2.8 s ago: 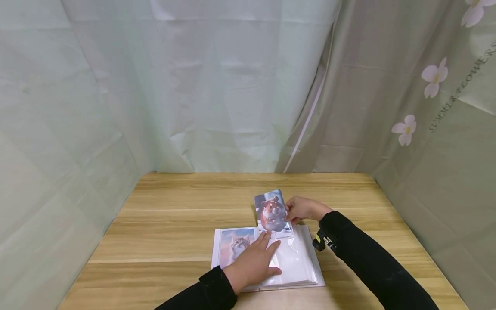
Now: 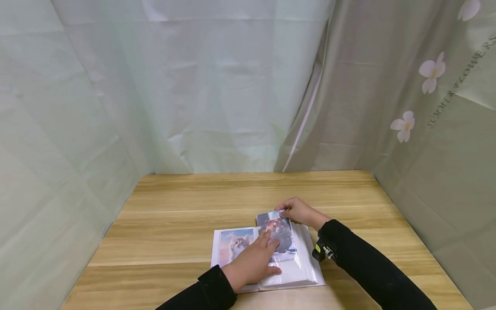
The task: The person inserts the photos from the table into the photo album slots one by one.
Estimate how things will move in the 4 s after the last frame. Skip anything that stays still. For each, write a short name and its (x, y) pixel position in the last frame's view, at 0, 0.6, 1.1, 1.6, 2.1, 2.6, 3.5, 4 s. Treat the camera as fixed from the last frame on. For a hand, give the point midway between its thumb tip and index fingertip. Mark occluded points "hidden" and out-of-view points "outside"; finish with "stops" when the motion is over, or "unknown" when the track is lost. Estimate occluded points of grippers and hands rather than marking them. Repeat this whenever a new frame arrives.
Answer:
hamster photo: (277, 236) (276, 237) (277, 239) (278, 245) (279, 251) stops
right hand: (270, 215) (264, 210) (263, 215) (264, 220) (265, 226) (265, 227) (276, 218) (286, 232)

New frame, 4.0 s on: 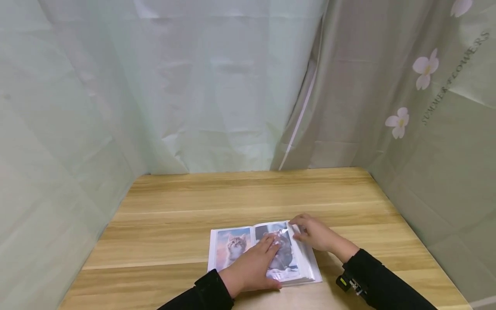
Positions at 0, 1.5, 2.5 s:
left hand: (273, 265) (216, 236) unknown

